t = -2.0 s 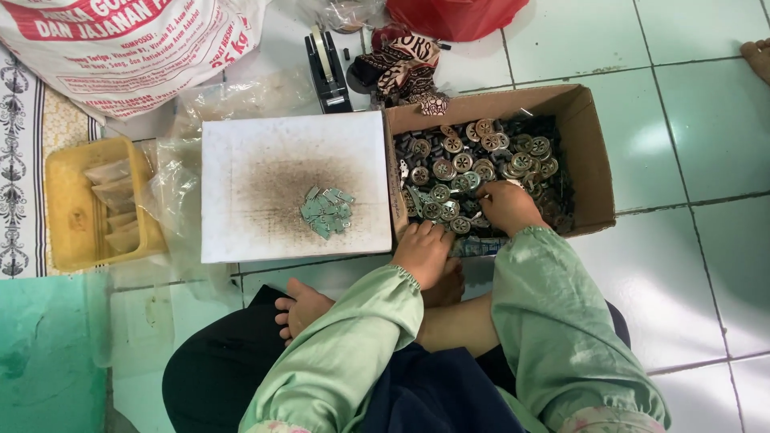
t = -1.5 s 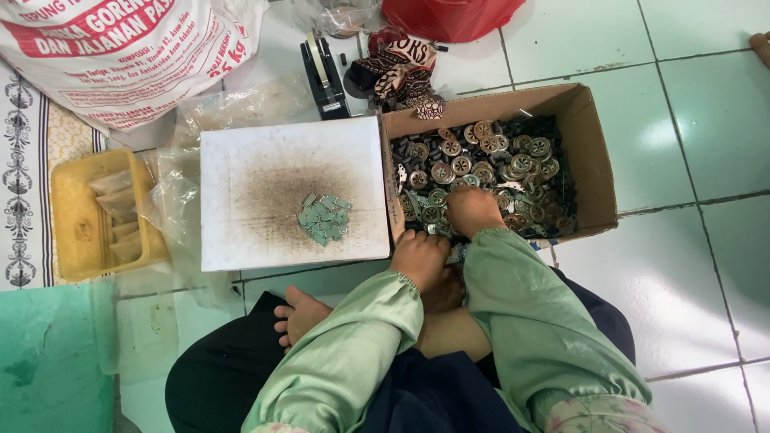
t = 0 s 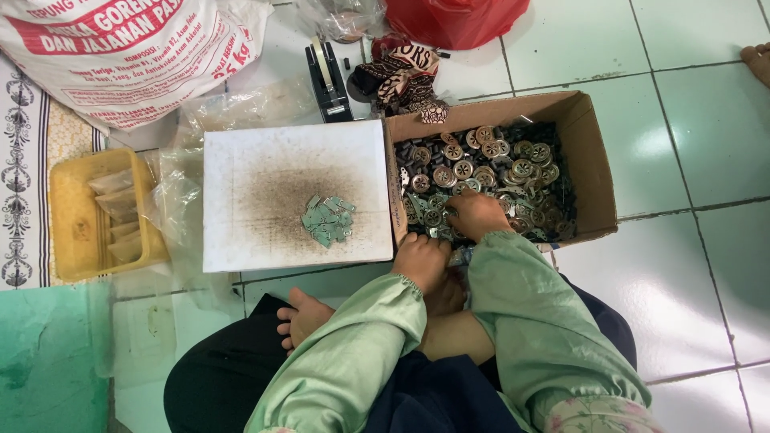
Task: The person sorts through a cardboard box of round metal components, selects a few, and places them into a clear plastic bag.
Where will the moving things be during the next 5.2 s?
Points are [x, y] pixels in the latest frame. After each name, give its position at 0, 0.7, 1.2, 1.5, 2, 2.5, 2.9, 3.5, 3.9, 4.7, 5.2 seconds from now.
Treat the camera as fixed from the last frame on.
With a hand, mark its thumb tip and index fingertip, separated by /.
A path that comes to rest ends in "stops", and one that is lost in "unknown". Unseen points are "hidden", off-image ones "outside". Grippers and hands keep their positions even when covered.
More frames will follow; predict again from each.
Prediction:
small flat silver metal clip: hidden hidden [471, 255] [439, 286] [422, 282] [368, 232] [352, 214] hidden hidden hidden hidden
left hand: [444, 258]/[440, 248] [449, 254]/[451, 245] [438, 286]/[439, 264] [425, 295]/[427, 279] [418, 289]/[416, 284] [321, 253]/[319, 243] [341, 247]/[333, 223] [426, 305]/[430, 280] [435, 312]/[446, 291] [456, 300]/[458, 281] [449, 293]/[459, 278]
right hand: [451, 218]/[451, 207] [456, 224]/[459, 218] [476, 256]/[477, 255] [446, 299]/[441, 291] [434, 294]/[431, 284] [381, 237]/[379, 231] [360, 215]/[360, 208] [472, 259]/[470, 243] [477, 290]/[475, 273] [483, 269]/[473, 263] [460, 225]/[459, 219]

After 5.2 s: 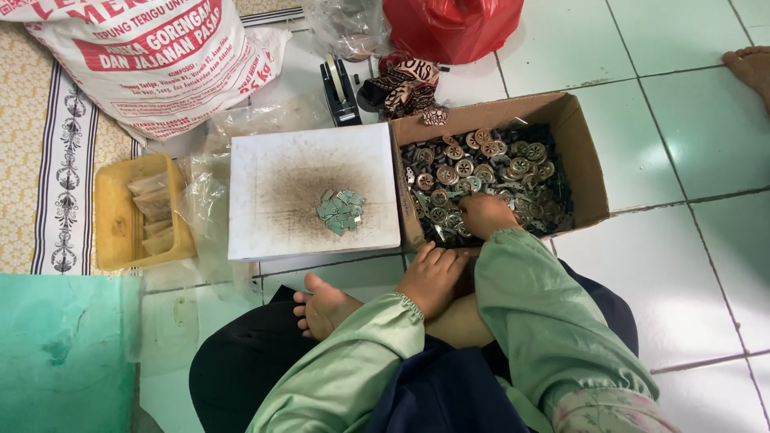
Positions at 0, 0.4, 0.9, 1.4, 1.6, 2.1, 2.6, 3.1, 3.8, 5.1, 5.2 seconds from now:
left hand: [457, 270]/[465, 255] [457, 264]/[469, 247] [455, 266]/[466, 248] [456, 271]/[467, 252] [456, 277]/[465, 258] [453, 281]/[455, 265] [460, 285]/[460, 269] [463, 284]/[456, 275] [462, 284]/[456, 269] [454, 269]/[456, 257] [454, 269]/[457, 256]
right hand: [465, 213]/[464, 208] [459, 214]/[463, 199] [453, 223]/[454, 205] [477, 212]/[478, 212] [495, 215]/[492, 211] [489, 212]/[483, 205] [444, 221]/[444, 222] [446, 223]/[447, 226] [476, 235]/[476, 231] [475, 213]/[476, 209] [483, 208]/[486, 208]

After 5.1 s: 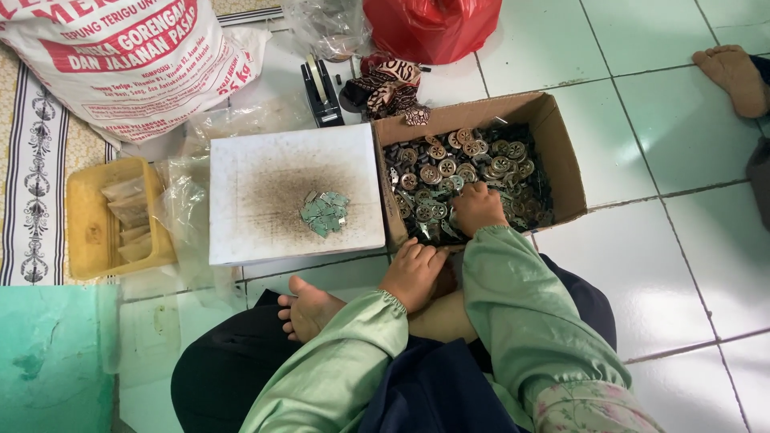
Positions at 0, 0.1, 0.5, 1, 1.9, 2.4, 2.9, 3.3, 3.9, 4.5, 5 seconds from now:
small flat silver metal clip: hidden hidden hidden hidden hidden hidden [450, 237] [423, 250] [404, 268] [406, 255] [414, 269]
left hand: [439, 266]/[441, 254] [439, 266]/[442, 254] [442, 267]/[446, 253] [442, 266]/[446, 253] [440, 266]/[446, 252] [446, 270]/[447, 253] [435, 275]/[438, 247] [420, 266]/[418, 251] [405, 272]/[405, 276] [404, 267]/[402, 270] [408, 275]/[405, 280]
right hand: [459, 211]/[461, 207] [467, 206]/[470, 206] [432, 218]/[427, 221] [437, 212]/[439, 216] [432, 217]/[435, 216] [428, 208]/[429, 208] [453, 244]/[454, 238] [433, 258]/[430, 251] [435, 267]/[442, 225] [427, 276]/[439, 235] [420, 280]/[416, 251]

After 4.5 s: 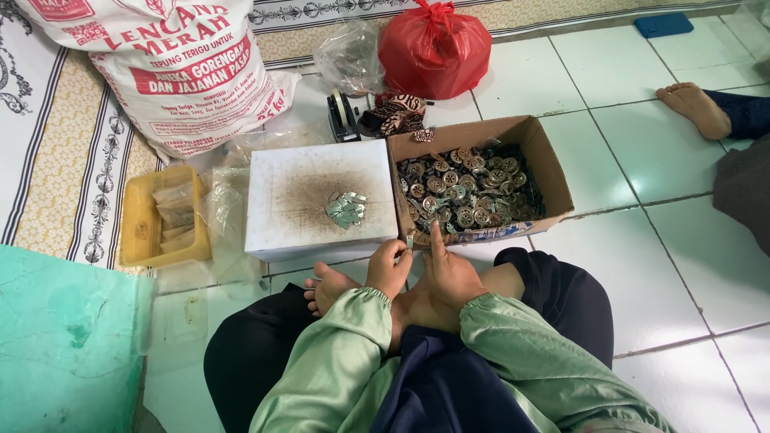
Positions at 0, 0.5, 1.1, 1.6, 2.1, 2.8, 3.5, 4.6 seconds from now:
small flat silver metal clip: [409, 242] [416, 252] [415, 253] [413, 243] [361, 219] hidden hidden hidden
left hand: [408, 252]/[406, 255] [411, 256]/[409, 263] [412, 258]/[413, 259] [366, 247]/[366, 238] [345, 236]/[345, 222] [375, 252]/[375, 238] [388, 280]/[388, 268] [443, 257]/[445, 239]
right hand: [428, 260]/[437, 223] [421, 261]/[418, 236] [418, 262]/[420, 244] [413, 253]/[423, 246] [366, 227]/[368, 217] [376, 250]/[376, 242] [396, 284]/[399, 278] [466, 250]/[465, 236]

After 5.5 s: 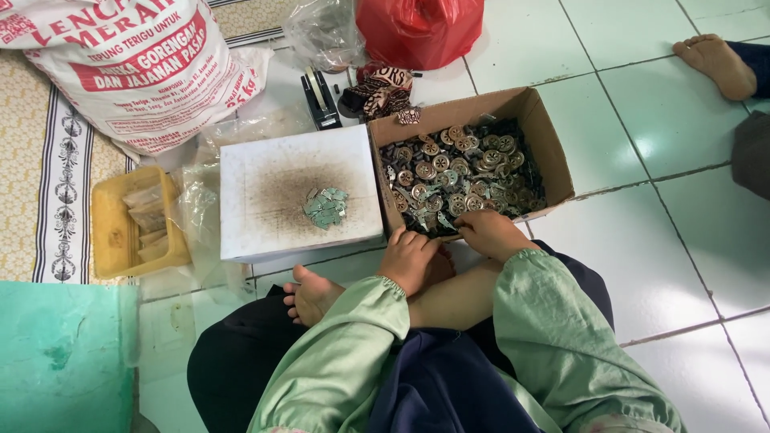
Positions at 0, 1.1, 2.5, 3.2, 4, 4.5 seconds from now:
left hand: [432, 256]/[435, 245] [427, 255]/[433, 241] [434, 251]/[437, 234] [434, 223]/[434, 222] [431, 223]/[429, 226] [436, 226]/[431, 228]
right hand: [465, 227]/[458, 225] [500, 185]/[495, 180] [486, 197]/[485, 197] [453, 207]/[448, 206] [459, 201]/[472, 204] [466, 199]/[476, 206]

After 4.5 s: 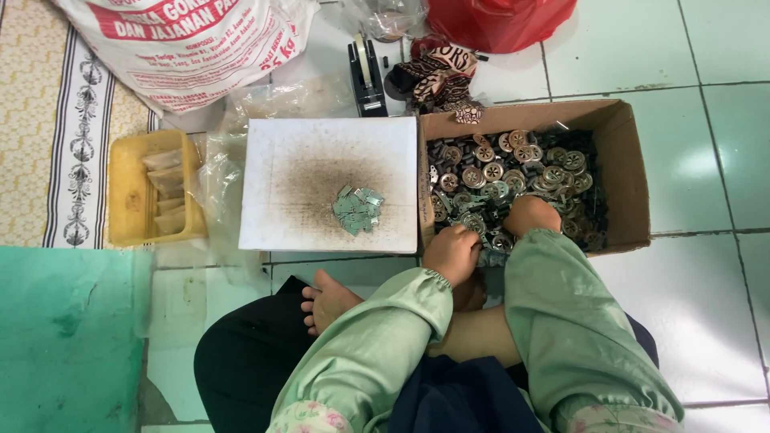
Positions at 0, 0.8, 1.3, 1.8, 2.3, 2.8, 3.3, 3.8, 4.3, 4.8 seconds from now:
small flat silver metal clip: hidden hidden hidden hidden [459, 263] [353, 227] [361, 208] hidden hidden hidden
small flat silver metal clip: hidden hidden hidden [519, 209] [502, 240] [404, 228] [381, 207] hidden hidden hidden
left hand: [479, 246]/[472, 247] [478, 244]/[475, 243] [477, 244]/[471, 244] [479, 247]/[477, 244] [457, 264]/[460, 260] [352, 238]/[351, 227] [364, 217]/[365, 211] [365, 232]/[365, 224] [371, 252]/[370, 248] [380, 273]/[380, 269]
right hand: [514, 214]/[524, 224] [516, 214]/[526, 223] [518, 217]/[528, 223] [533, 215]/[528, 216] [508, 242]/[501, 228] [412, 228]/[409, 217] [391, 209]/[385, 201] [410, 228]/[400, 219] [415, 261]/[407, 253] [414, 273]/[407, 265]

